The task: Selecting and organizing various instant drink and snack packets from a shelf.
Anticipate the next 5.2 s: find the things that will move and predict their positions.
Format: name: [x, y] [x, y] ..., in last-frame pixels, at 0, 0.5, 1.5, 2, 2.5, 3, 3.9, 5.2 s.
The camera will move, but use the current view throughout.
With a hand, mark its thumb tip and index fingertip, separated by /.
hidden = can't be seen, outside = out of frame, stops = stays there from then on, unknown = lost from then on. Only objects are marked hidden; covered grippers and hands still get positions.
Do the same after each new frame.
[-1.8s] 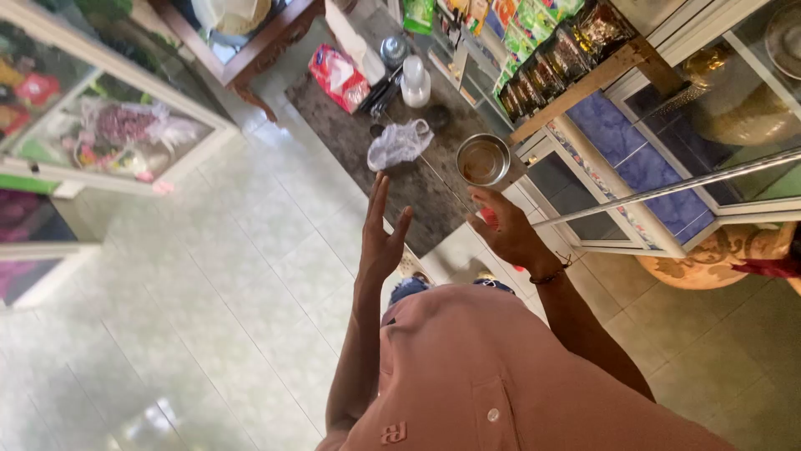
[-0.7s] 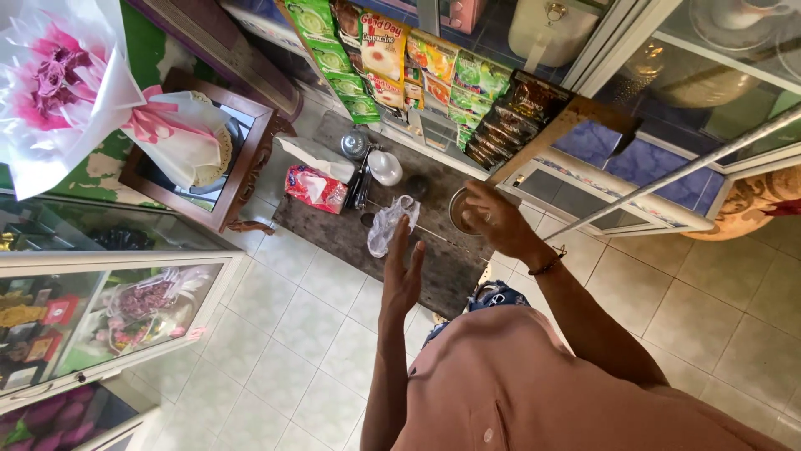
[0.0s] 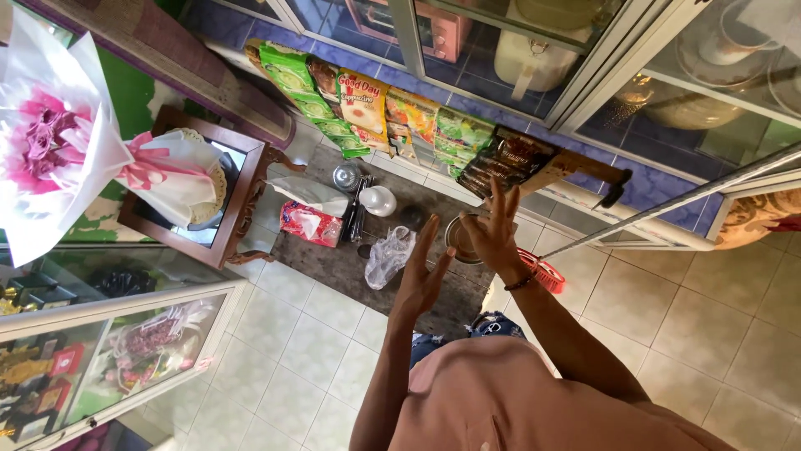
dark brown Pop Ice chocolate sachet strip: [504, 164] [504, 164] [502, 172] [495, 190] [508, 188] [486, 199] [429, 237] [440, 276]
left hand: [454, 251]/[435, 218] [425, 259]/[422, 235] [424, 266]/[429, 250] [434, 270]/[439, 254] [431, 274]/[437, 260] [415, 264]/[406, 230] [386, 319]/[374, 306] [417, 290]/[410, 260]
right hand: [462, 215]/[493, 177] [466, 201]/[485, 171] [478, 193]/[484, 182] [505, 190]/[501, 187] [514, 182]/[518, 168] [494, 232]/[505, 184] [452, 334]/[441, 288] [451, 290]/[446, 277]

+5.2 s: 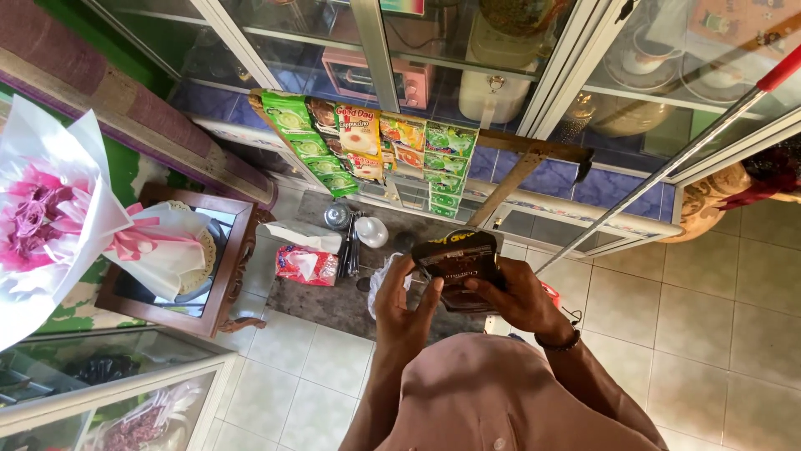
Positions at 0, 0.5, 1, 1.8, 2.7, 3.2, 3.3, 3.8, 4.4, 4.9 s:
dark brown Pop Ice chocolate sachet strip: [458, 268] [488, 261] [474, 294] [446, 277] [476, 263] [462, 275] [457, 274] [460, 263] [484, 266] [466, 280]
left hand: [440, 282]/[429, 255] [475, 282]/[471, 256] [455, 289]/[453, 246] [445, 284]/[429, 245] [411, 251]/[442, 239] [445, 271]/[429, 241] [443, 273]/[424, 246] [425, 278]/[431, 252] [448, 283]/[429, 232] [443, 279]/[443, 244]
right hand: [470, 282]/[462, 272] [495, 262]/[490, 246] [483, 290]/[470, 278] [501, 290]/[491, 254] [482, 279]/[481, 248] [473, 300]/[470, 263] [474, 306]/[474, 268] [480, 281]/[486, 231] [502, 280]/[500, 249] [486, 306]/[483, 254]

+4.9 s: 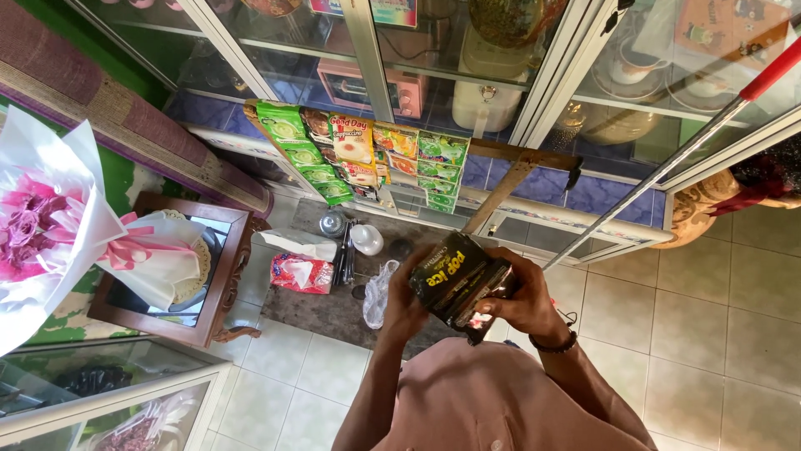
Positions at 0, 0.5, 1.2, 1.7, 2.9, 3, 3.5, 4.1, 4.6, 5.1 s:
dark brown Pop Ice chocolate sachet strip: [459, 283] [471, 268] [486, 276] [489, 284] [474, 276] [471, 273] [472, 260] [478, 292] [458, 279] [437, 265]
left hand: [437, 283]/[436, 248] [466, 318]/[445, 245] [450, 296]/[429, 246] [427, 269]/[445, 268] [432, 269]/[432, 241] [436, 274]/[428, 243] [438, 286]/[429, 253] [422, 270]/[418, 230] [429, 324]/[427, 242] [454, 310]/[405, 241]
right hand: [479, 309]/[476, 258] [471, 292]/[490, 241] [490, 289]/[498, 239] [515, 309]/[503, 242] [509, 290]/[477, 248] [502, 297]/[480, 247] [500, 285]/[498, 230] [503, 308]/[488, 238] [458, 289]/[468, 243] [436, 281]/[444, 233]

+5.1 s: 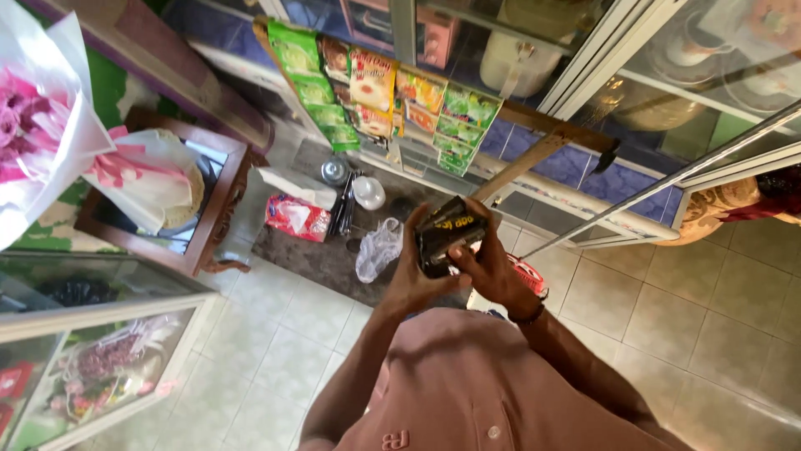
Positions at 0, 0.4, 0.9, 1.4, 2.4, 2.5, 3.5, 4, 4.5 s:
dark brown Pop Ice chocolate sachet strip: [451, 234] [422, 258] [424, 276] [431, 267] [420, 256] stops
green Pop Ice sachet strip: [464, 128] [464, 128] [464, 128] [464, 128] [464, 128] [464, 128] [441, 114] [449, 108] [419, 165]
left hand: [468, 283]/[426, 204] [419, 270]/[406, 238] [408, 266]/[408, 264] [383, 292]/[387, 290] [374, 265]/[379, 266] [376, 261]/[380, 261] [393, 248]/[399, 245] [389, 245]/[398, 243] [386, 227]/[404, 228]
right hand: [452, 251]/[467, 202] [422, 269]/[429, 218] [414, 281]/[420, 255] [414, 271]/[426, 241] [401, 241]/[423, 203] [405, 226]/[430, 196] [442, 115]/[444, 107] [469, 84]/[468, 65] [448, 222]/[446, 219]

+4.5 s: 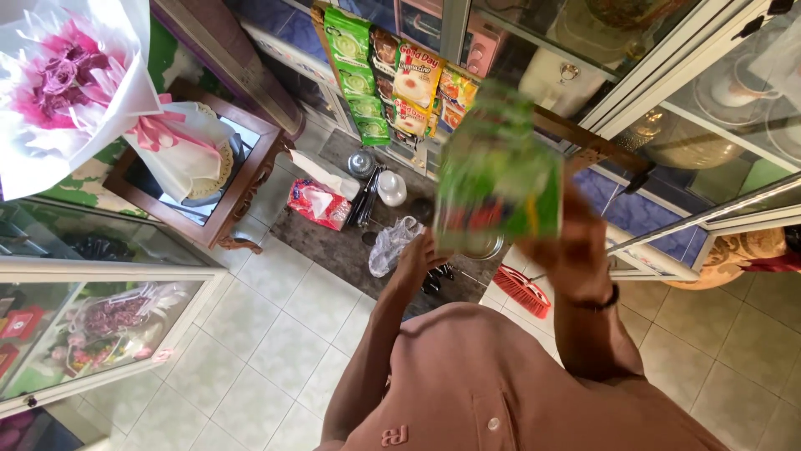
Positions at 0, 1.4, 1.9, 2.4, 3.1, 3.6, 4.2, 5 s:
green Pop Ice sachet strip: [498, 173] [450, 263] [427, 256] [454, 265] [408, 258] [424, 254] [439, 258] [435, 268]
left hand: [423, 230]/[440, 234] [447, 307]/[414, 227] [414, 265]/[410, 254] [431, 269]/[424, 227] [403, 264]/[388, 228] [421, 272]/[406, 228] [419, 277]/[414, 234] [426, 282]/[421, 234]
right hand: [524, 236]/[523, 232] [479, 280]/[463, 262] [445, 308]/[451, 214] [456, 274]/[451, 249] [480, 268]/[460, 220] [436, 278]/[429, 256] [445, 272]/[436, 250] [478, 315]/[449, 263]

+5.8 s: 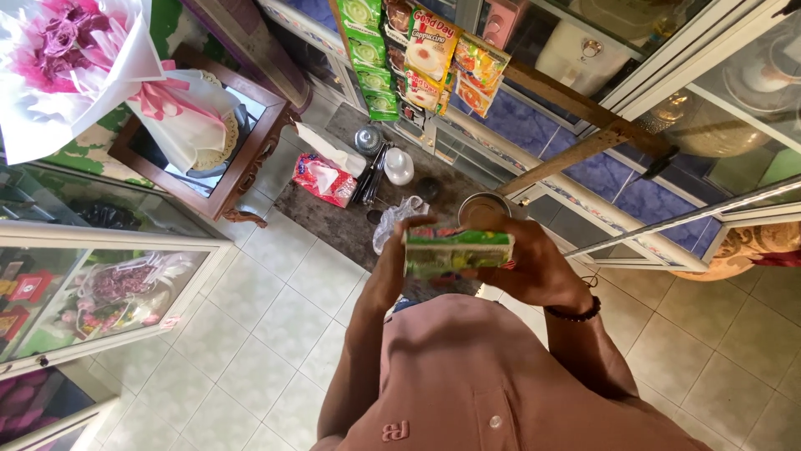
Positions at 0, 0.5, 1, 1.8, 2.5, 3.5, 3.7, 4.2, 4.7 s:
green Pop Ice sachet strip: [457, 252] [444, 249] [454, 243] [485, 236] [465, 255] [487, 234] [470, 233] [438, 222] [394, 208]
left hand: [395, 223]/[433, 221] [419, 247]/[412, 221] [412, 273]/[421, 231] [416, 228]/[425, 220] [438, 255]/[440, 212] [410, 221]/[416, 219] [397, 217]/[414, 205] [449, 244]/[420, 192] [404, 211]/[382, 196]
right hand: [470, 277]/[469, 235] [460, 278]/[462, 236] [462, 255]/[477, 198] [506, 250]/[514, 204] [471, 249]/[510, 202] [519, 259]/[511, 199] [476, 261]/[481, 192] [433, 262]/[475, 170] [438, 239]/[454, 192]

